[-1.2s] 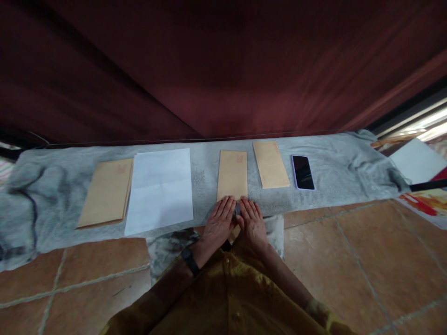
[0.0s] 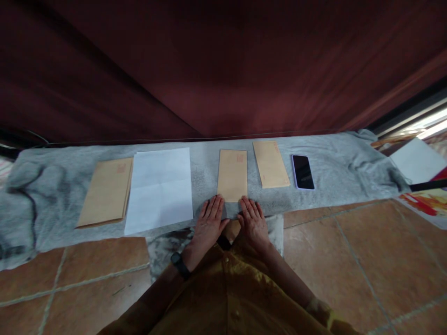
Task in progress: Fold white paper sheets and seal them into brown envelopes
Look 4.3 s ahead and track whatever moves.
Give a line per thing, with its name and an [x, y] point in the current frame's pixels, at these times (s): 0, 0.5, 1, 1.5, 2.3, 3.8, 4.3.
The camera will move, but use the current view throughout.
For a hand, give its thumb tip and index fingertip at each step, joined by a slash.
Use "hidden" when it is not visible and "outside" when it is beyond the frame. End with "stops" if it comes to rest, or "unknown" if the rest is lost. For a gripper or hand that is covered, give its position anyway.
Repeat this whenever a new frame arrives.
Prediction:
left hand: [226, 219]/[224, 201] [236, 218]/[236, 201] [227, 217]/[233, 199] [229, 218]/[231, 199] [227, 219]/[228, 199] [237, 218]/[239, 201] [229, 216]/[231, 200]
right hand: [239, 216]/[240, 201] [243, 216]/[242, 201] [230, 215]/[231, 199] [231, 215]/[232, 199] [231, 217]/[234, 199] [241, 216]/[243, 199] [234, 216]/[235, 199]

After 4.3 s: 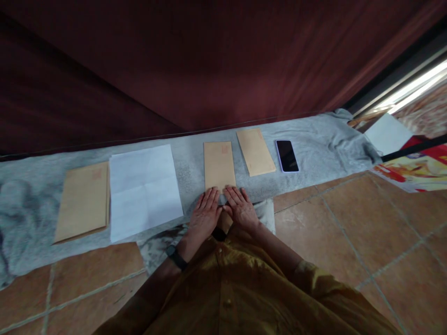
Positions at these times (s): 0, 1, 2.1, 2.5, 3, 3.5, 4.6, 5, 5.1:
brown envelope: [219, 167] [218, 167] [227, 157] [217, 168] [214, 172] stops
left hand: [220, 208]/[219, 192] [212, 192]/[206, 186] [213, 186]/[214, 188] [224, 195]/[223, 197] [218, 196]/[214, 201] [216, 195]/[211, 200] [225, 209]/[224, 194] [224, 215]/[219, 198] [222, 216]/[217, 198]
right hand: [224, 207]/[223, 191] [229, 207]/[227, 191] [235, 184]/[232, 187] [224, 194]/[226, 195] [231, 190]/[234, 193] unknown

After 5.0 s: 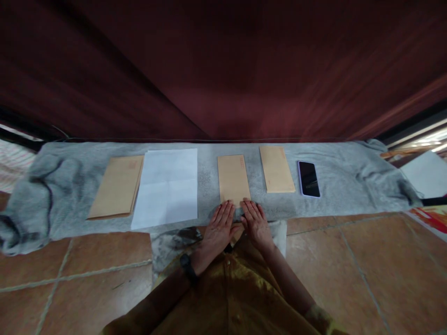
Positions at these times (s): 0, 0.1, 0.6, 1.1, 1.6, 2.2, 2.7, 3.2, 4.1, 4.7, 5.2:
brown envelope: [233, 180] [234, 181] [234, 181] [234, 180] [240, 179] [247, 177] [283, 165] [280, 168] stops
left hand: [236, 226]/[235, 207] [234, 227]/[232, 207] [228, 226]/[225, 208] [228, 225]/[225, 208] [223, 226]/[225, 208] [221, 222]/[224, 205] stops
right hand: [243, 219]/[241, 203] [245, 219]/[244, 203] [249, 217]/[248, 203] [252, 206]/[250, 200] unknown

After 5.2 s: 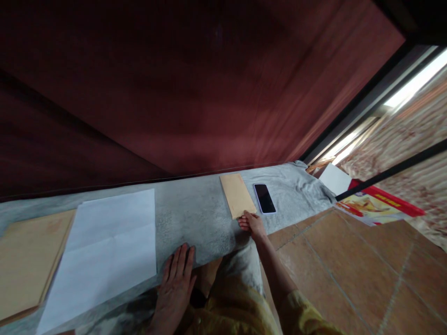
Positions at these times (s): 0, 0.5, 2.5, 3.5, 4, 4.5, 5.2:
white paper sheet: [108, 249] [108, 249] [99, 251] [89, 256] [141, 252] [175, 246] [194, 230]
left hand: [190, 271]/[192, 250] [189, 273]/[193, 249] [130, 297]/[114, 272] [106, 293]/[115, 273] [169, 290]/[181, 273] [167, 279]/[167, 260] [163, 240]/[177, 230]
right hand: [243, 210]/[244, 217] [244, 211]/[244, 219] [151, 279]/[150, 270] [149, 269]/[148, 269] [187, 239]/[179, 246] unknown

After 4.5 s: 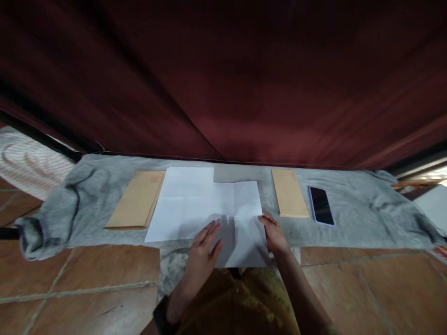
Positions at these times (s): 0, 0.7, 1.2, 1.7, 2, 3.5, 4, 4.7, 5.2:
white paper sheet: [235, 220] [259, 212] [240, 219] [245, 207] [245, 209] [248, 211] [249, 211] [247, 218] [247, 217]
left hand: [221, 243]/[222, 228] [227, 211]/[234, 206] [229, 214]/[228, 208] [228, 199]/[228, 187] [226, 203]/[221, 186] [230, 251]/[246, 235] [230, 247]/[245, 236] [222, 257]/[241, 245] [205, 252]/[229, 232]

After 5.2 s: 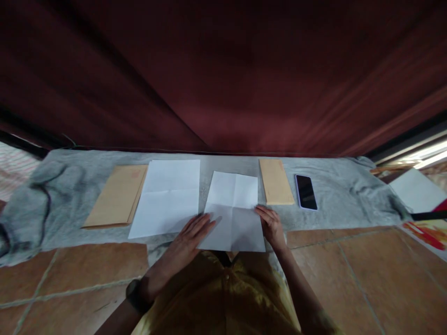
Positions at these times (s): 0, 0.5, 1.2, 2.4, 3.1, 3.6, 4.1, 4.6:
white paper sheet: [233, 207] [233, 209] [234, 197] stops
left hand: [192, 244]/[215, 223] [203, 214]/[213, 204] [208, 208]/[205, 192] [209, 207]/[204, 191] [220, 207]/[225, 197] [242, 217]/[239, 199] [229, 210]/[234, 198] [222, 210]/[228, 198]
right hand: [261, 218]/[254, 210] [261, 216]/[254, 211] [259, 211]/[257, 208] [259, 211]/[259, 200] [258, 212]/[253, 203] [258, 212]/[254, 203] [230, 193]/[227, 186] [227, 195]/[227, 184]

